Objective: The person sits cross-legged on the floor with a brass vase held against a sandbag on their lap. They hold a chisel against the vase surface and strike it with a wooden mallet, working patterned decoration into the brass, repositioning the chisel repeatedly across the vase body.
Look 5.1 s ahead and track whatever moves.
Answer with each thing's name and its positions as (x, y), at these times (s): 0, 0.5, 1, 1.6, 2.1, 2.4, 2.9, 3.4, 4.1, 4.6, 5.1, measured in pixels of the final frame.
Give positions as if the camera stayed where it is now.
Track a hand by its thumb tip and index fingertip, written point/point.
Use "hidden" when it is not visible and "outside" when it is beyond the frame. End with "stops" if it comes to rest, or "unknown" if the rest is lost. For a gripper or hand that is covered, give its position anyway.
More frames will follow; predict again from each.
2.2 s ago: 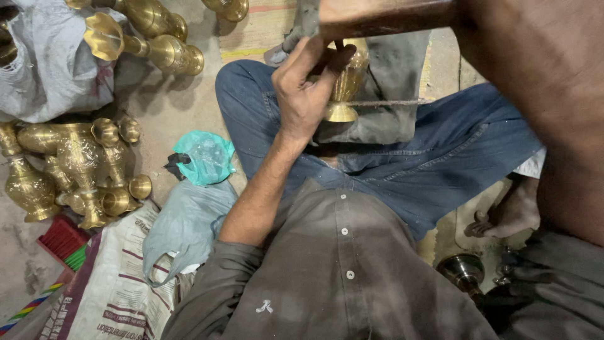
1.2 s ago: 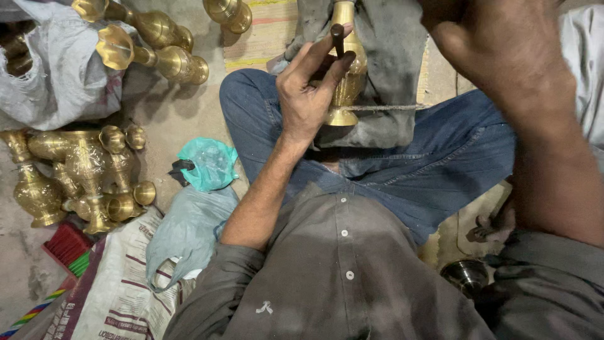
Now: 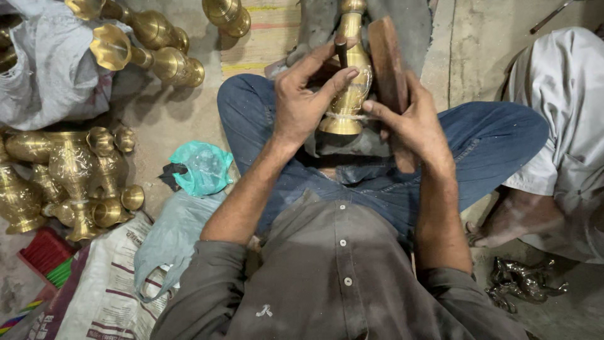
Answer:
dark metal chisel: (343, 57) (345, 52) (351, 61) (352, 61) (354, 54) (354, 54) (355, 60) (355, 60) (357, 56) (346, 55) (339, 49)
wooden block mallet: (392, 90) (399, 35) (384, 28) (400, 31) (424, 23) (417, 28) (407, 36) (410, 36) (433, 36) (418, 48) (409, 70)
left hand: (350, 75)/(342, 41) (354, 73)/(345, 41) (355, 78)/(351, 54) (359, 77)/(353, 54) (357, 78)/(355, 49) (358, 77)/(354, 47) (360, 76)/(358, 46) (360, 77)/(361, 52) (356, 81)/(357, 51) (350, 75)/(349, 45) (346, 70)/(344, 44)
right hand: (366, 106)/(382, 81) (430, 70)/(437, 37) (448, 39)/(457, 18) (455, 43)/(465, 37) (454, 35)/(466, 32) (449, 44)/(466, 46) (461, 46)/(468, 42) (460, 42)/(476, 46) (462, 43)/(460, 32) (443, 85)/(446, 59) (423, 102)/(434, 79)

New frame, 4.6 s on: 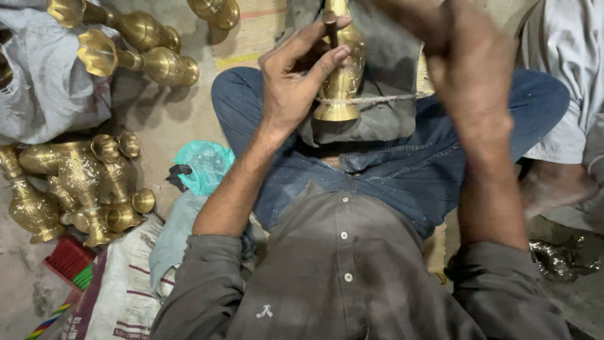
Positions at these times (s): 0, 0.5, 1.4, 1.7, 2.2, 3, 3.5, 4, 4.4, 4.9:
dark metal chisel: (332, 33) (325, 27) (349, 42) (352, 39) (357, 49) (357, 55) (357, 56) (357, 51) (357, 50) (358, 43)
wooden block mallet: (415, 17) (407, 43) (408, 22) outside (423, 7) (408, 17) (405, 18) (417, 10) (411, 11) (431, 3)
left hand: (338, 56)/(334, 22) (334, 51)/(330, 21) (353, 65)/(346, 30) (353, 68)/(346, 54) (355, 72)/(355, 40) (359, 73)/(355, 50) (355, 75)/(347, 63) (353, 71)/(351, 46) (351, 71)/(347, 47) (354, 68)/(353, 35)
right hand: (446, 57)/(446, 26) (425, 78)/(435, 51) (407, 52)/(424, 39) (442, 18)/outside (442, 38)/(455, 12) (444, 37)/(454, 10) (446, 35)/(454, 7) (445, 33)/(454, 7) (443, 34)/(454, 13) (447, 27)/(457, 13)

